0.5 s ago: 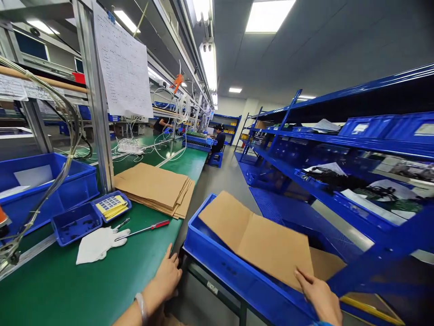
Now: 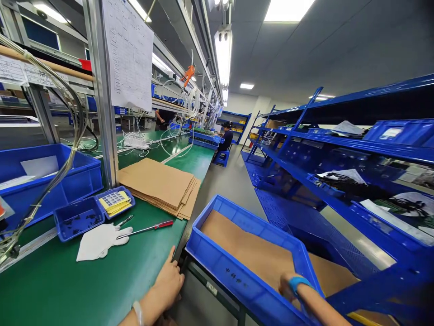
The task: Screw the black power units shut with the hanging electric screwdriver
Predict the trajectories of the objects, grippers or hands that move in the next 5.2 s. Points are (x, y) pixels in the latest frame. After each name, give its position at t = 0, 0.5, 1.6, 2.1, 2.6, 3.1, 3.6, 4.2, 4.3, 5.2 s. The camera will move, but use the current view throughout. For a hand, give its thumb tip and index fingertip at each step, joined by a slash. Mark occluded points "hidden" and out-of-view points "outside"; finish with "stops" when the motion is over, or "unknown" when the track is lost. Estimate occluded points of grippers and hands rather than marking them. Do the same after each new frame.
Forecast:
orange electric screwdriver: (3, 208) (3, 208) (3, 208) (3, 208) (3, 208) (3, 208) (3, 208) outside outside outside
black power unit with cables: outside outside outside outside outside outside outside (1, 311) (3, 310) (9, 309)
black power unit with cables: hidden hidden hidden outside outside outside outside (10, 317) (11, 316) (15, 315)
black power unit with cables: hidden hidden hidden outside outside outside outside (30, 313) (31, 312) (36, 310)
black power unit with cables: hidden hidden hidden hidden outside outside outside (33, 314) (35, 314) hidden
left hand: (180, 302)/(178, 283) (179, 298)/(177, 287) outside outside outside outside outside outside/(6, 310) outside/(5, 310) outside/(9, 306)

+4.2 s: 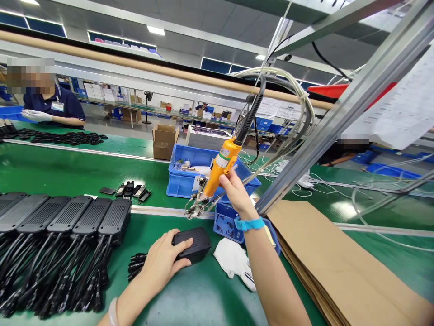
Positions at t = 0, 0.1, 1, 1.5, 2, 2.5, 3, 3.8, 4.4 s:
orange electric screwdriver: (222, 166) (221, 166) (245, 159) (244, 163) (302, 143) (261, 174) (273, 175) (206, 155) (197, 160)
right hand: (220, 176)/(218, 169) (216, 172)/(209, 168) (246, 163)/(223, 166) (239, 173)/(221, 175) (304, 155)/(256, 153) (257, 184)/(231, 184) (270, 185)/(239, 177) (203, 164)/(188, 169) (191, 172)/(180, 177)

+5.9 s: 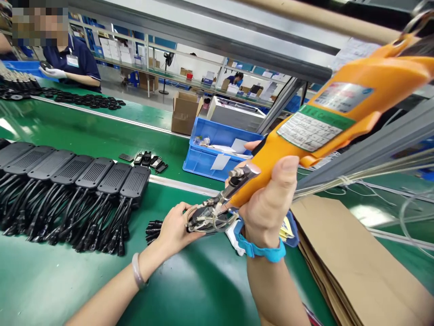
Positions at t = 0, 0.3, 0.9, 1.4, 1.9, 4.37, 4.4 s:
orange electric screwdriver: (309, 136) (314, 137) (291, 144) (358, 158) (402, 121) (385, 151) (409, 140)
black power unit with cables: (202, 217) (201, 218) (201, 214) (201, 210) (186, 201) stops
right hand: (297, 153)/(252, 147) (300, 158)/(250, 152) (280, 167)/(235, 161) (344, 175)/(272, 160) (410, 141)/(317, 134) (408, 162)/(316, 140) (421, 157)/(321, 135)

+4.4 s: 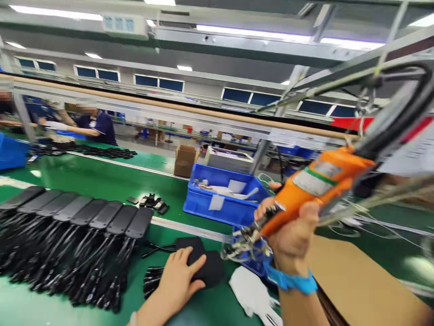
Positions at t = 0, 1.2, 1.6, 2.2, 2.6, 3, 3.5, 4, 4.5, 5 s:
orange electric screwdriver: (309, 187) (258, 190) (289, 168) (228, 185) (220, 187) (284, 177) (244, 197) (249, 212) (316, 192) (271, 201)
black power unit with cables: (206, 266) (208, 265) (206, 263) (206, 265) (203, 268) (206, 266) (204, 263) (205, 264) (189, 241) (190, 241)
black power unit with cables: (208, 278) (211, 280) (210, 278) (209, 280) (207, 282) (209, 278) (207, 279) (206, 272) (205, 267) (203, 268)
left hand: (200, 285)/(205, 257) (197, 284)/(204, 261) (199, 282)/(204, 259) (198, 282)/(205, 260) (196, 281)/(204, 260) (199, 281)/(203, 258) (202, 282)/(200, 253) (200, 281)/(199, 256) (181, 246)/(184, 230) (196, 282)/(203, 263)
right hand: (311, 198)/(271, 183) (257, 200)/(238, 198) (284, 186)/(252, 179) (225, 193)/(212, 192) (215, 199)/(204, 200) (276, 195)/(246, 185) (238, 209)/(222, 206) (238, 226)/(224, 220) (315, 208)/(277, 199) (267, 210)/(249, 204)

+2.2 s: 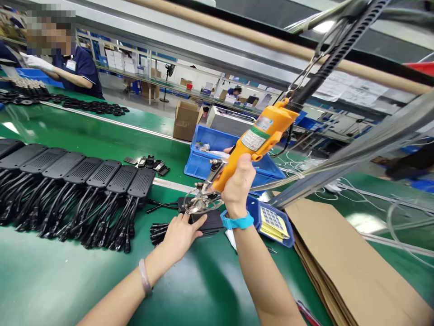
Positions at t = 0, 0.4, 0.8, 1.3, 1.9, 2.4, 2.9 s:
orange electric screwdriver: (252, 143) (241, 146) (364, 125) (276, 157) (279, 174) (383, 151) (299, 163)
black power unit with cables: (206, 220) (203, 223) (207, 221) (205, 218) (205, 219) (190, 200) (191, 200)
black power unit with cables: (207, 230) (205, 232) (207, 229) (206, 230) (205, 225) (204, 220) (202, 221)
left hand: (198, 232)/(205, 216) (197, 232)/(204, 216) (200, 232)/(204, 214) (202, 232)/(201, 211) (201, 232)/(200, 213) (182, 205)/(185, 191) (196, 232)/(203, 218)
right hand: (248, 152)/(226, 153) (235, 159)/(216, 161) (336, 152)/(284, 141) (266, 170)/(240, 168) (264, 189)/(242, 182) (376, 171)/(313, 160) (292, 173)/(267, 166)

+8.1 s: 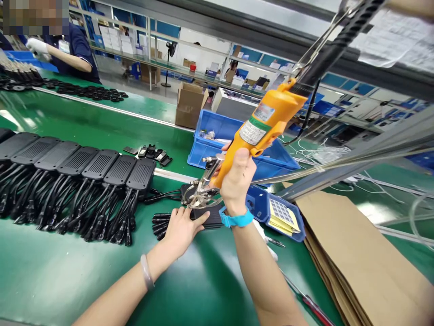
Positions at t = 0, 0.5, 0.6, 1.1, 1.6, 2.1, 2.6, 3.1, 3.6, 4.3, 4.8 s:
orange electric screwdriver: (252, 134) (323, 142) (393, 121) (287, 152) (285, 171) outside (318, 164) (318, 180) (360, 134) (296, 156) (381, 115)
black power unit with cables: (208, 216) (209, 217) (210, 215) (208, 212) (205, 214) (196, 190) stops
black power unit with cables: (209, 225) (210, 226) (211, 225) (209, 224) (207, 225) (207, 218) (205, 216) (206, 216) (208, 217) stops
left hand: (199, 225)/(208, 212) (200, 224)/(208, 212) (199, 223)/(207, 212) (202, 224)/(197, 201) (200, 223)/(198, 207) (188, 198)/(192, 180) (199, 227)/(204, 213) (201, 228)/(205, 213) (199, 228)/(205, 213) (195, 229)/(205, 214) (200, 227)/(210, 212)
right hand: (247, 147)/(225, 152) (309, 155)/(262, 149) (365, 148)/(291, 139) (278, 167)/(247, 161) (264, 188)/(240, 177) outside/(336, 148) (307, 179)/(275, 175) (305, 195)/(273, 184) (352, 153)/(297, 142) (287, 169)/(260, 163) (354, 142)/(301, 129)

